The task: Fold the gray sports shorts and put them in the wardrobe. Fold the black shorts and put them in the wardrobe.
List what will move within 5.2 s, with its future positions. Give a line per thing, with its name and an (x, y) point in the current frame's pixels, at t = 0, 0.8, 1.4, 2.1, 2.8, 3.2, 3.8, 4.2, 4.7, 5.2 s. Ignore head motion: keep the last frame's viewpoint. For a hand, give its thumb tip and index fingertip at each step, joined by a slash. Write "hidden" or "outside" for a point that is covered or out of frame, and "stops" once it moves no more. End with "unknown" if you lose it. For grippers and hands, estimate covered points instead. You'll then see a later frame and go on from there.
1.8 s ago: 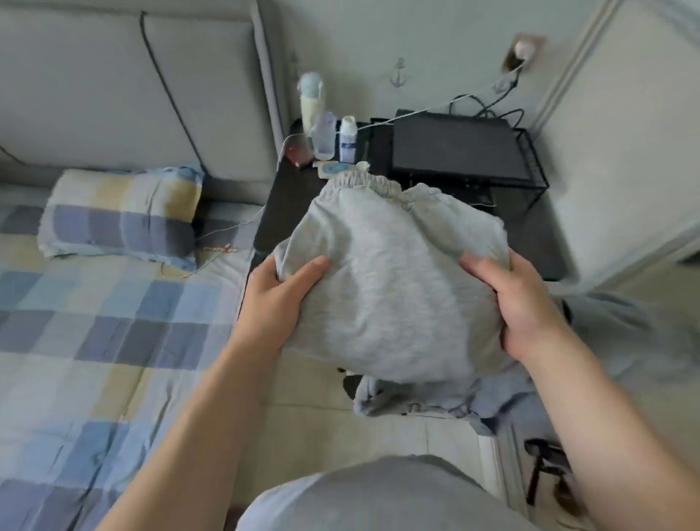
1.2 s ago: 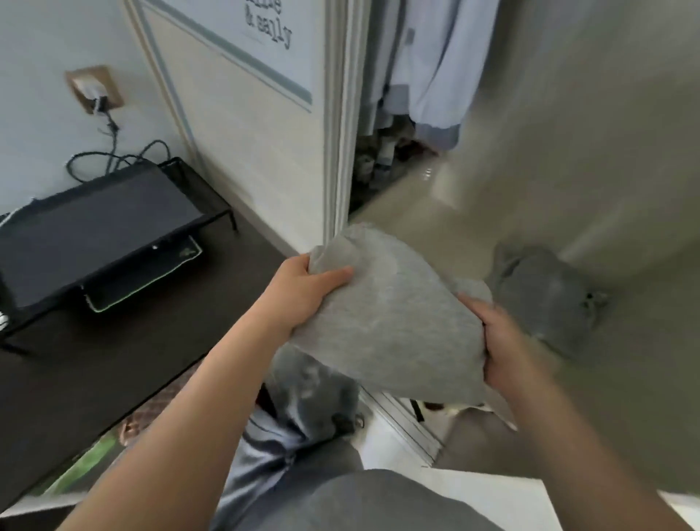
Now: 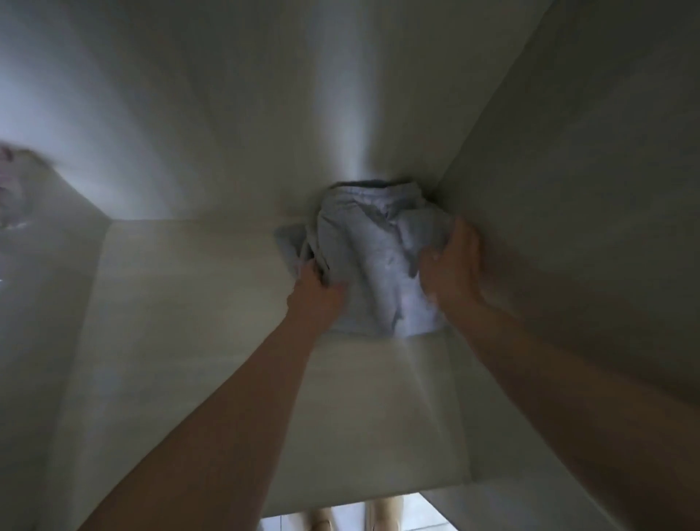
left hand: (349, 282)/(328, 264) (360, 269)/(345, 237) (326, 489)/(288, 437) outside unknown
right hand: (424, 253)/(450, 226) (377, 267)/(397, 238) (365, 448)/(381, 391) outside unknown

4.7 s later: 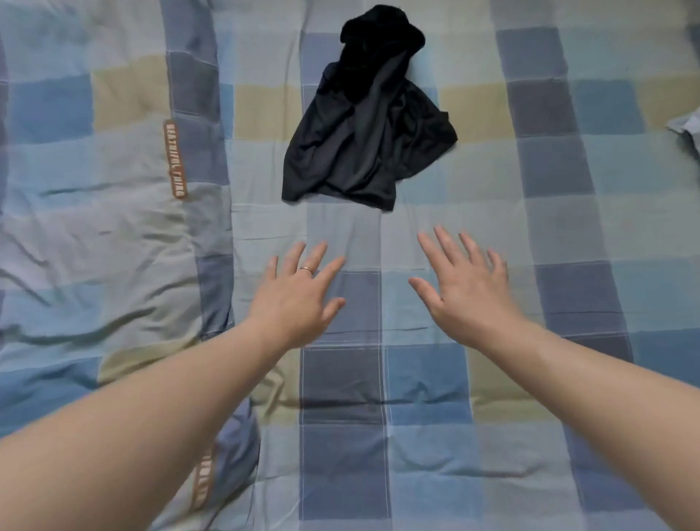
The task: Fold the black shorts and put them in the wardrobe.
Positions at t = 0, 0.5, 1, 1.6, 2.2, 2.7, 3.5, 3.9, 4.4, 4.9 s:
black shorts: (363, 118) (367, 141) (367, 141) (354, 228) outside hidden hidden hidden hidden hidden
left hand: (343, 294)/(338, 252) (324, 184)/(324, 174) (321, 181)/(325, 174) (317, 355)/(315, 364) outside unknown
right hand: (414, 277)/(423, 233) (381, 204)/(381, 179) (385, 205)/(382, 180) (391, 340)/(381, 323) outside unknown

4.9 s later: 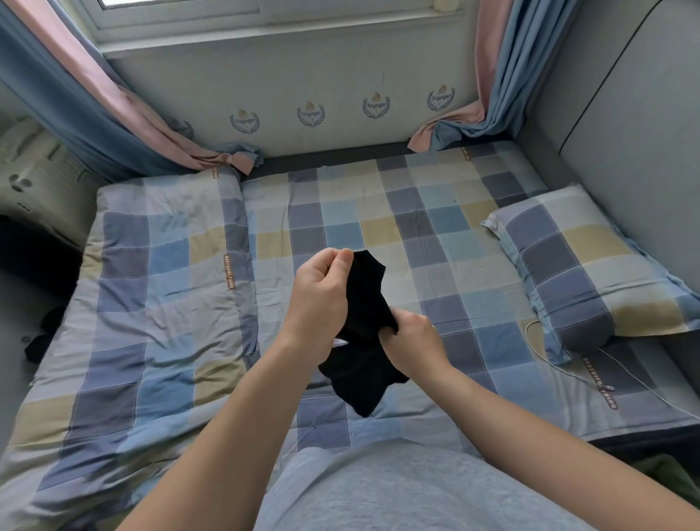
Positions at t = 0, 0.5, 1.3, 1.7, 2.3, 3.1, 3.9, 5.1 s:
black shorts: (363, 334) (357, 350) (400, 336) (364, 338) (372, 342) (407, 291) (365, 349) (367, 372)
left hand: (348, 249)/(362, 274) (332, 240)/(354, 256) (408, 362)/(403, 343) (350, 286)/(363, 293) (369, 301)/(364, 293) (380, 321)/(387, 310) (339, 302)/(340, 309) (282, 359)/(290, 362)
right hand: (390, 328)/(389, 337) (391, 342)/(392, 353) (400, 287)/(388, 286) (371, 353)/(371, 304) (405, 293)/(389, 289) (431, 262)/(415, 257) (408, 321)/(397, 322) (461, 338)/(444, 327)

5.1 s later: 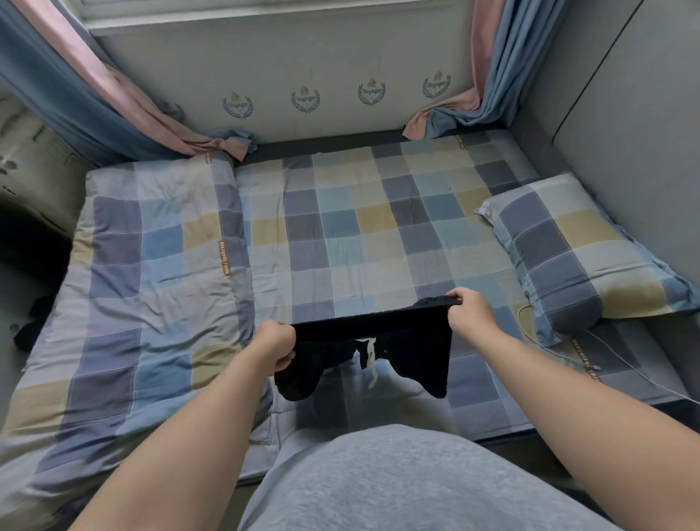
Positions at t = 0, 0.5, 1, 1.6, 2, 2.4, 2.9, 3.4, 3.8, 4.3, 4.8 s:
black shorts: (367, 348) (366, 338) (364, 314) (370, 331) (371, 335) (362, 335) (336, 350) (322, 271) (335, 351) (343, 390) (346, 375)
left hand: (283, 337)/(291, 340) (295, 308)/(294, 307) (295, 286)/(296, 290) (317, 274)/(331, 273) (386, 303)/(372, 270) (345, 305)/(349, 286) (311, 314)/(309, 306) (292, 282)/(299, 270) (316, 412)/(321, 402) (324, 449)/(325, 440) (329, 348)/(316, 335)
right hand: (459, 314)/(443, 305) (432, 294)/(436, 292) (430, 270)/(432, 271) (391, 270)/(396, 274) (388, 273)/(366, 249) (395, 301)/(387, 286) (350, 321)/(346, 303) (339, 276)/(344, 269) (368, 408)/(354, 399) (359, 456)/(358, 446) (356, 349)/(369, 337)

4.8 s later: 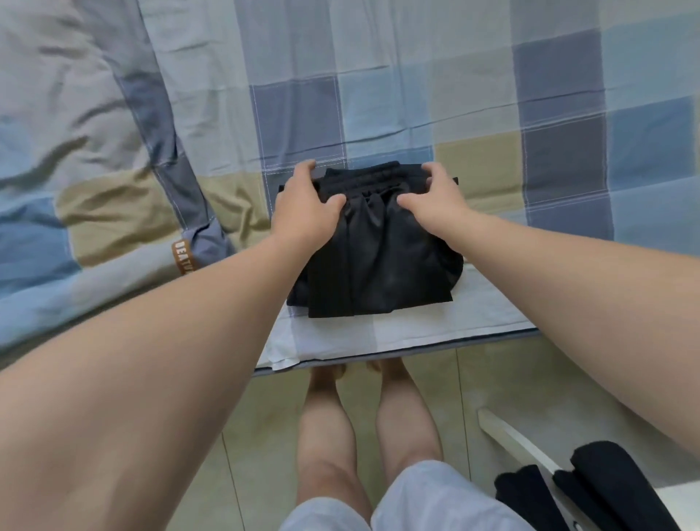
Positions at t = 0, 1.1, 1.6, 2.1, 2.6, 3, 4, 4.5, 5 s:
black shorts: (374, 243) (357, 280) outside hidden hidden hidden outside outside outside
left hand: (342, 192)/(311, 162) (333, 283)/(319, 286) (261, 406)/(248, 372) outside unknown
right hand: (397, 193)/(420, 166) (374, 280)/(394, 275) (428, 447)/(418, 431) unknown

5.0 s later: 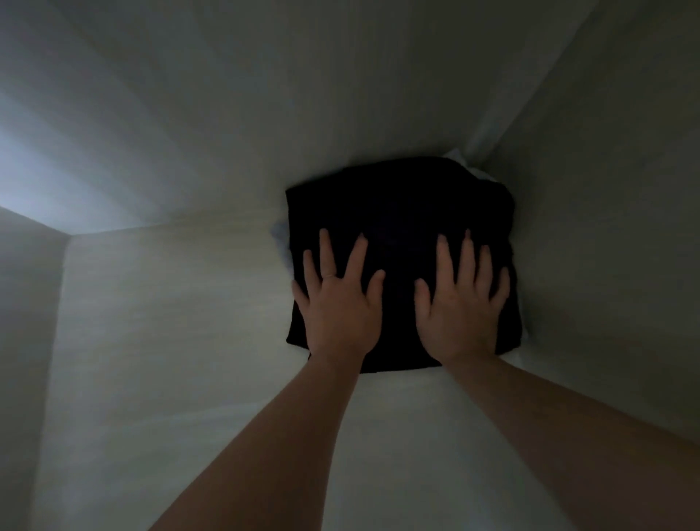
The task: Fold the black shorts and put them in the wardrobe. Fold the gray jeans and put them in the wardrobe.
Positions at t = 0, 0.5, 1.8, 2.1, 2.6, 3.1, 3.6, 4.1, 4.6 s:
left hand: (378, 271)/(358, 237) (384, 294)/(359, 253) unknown

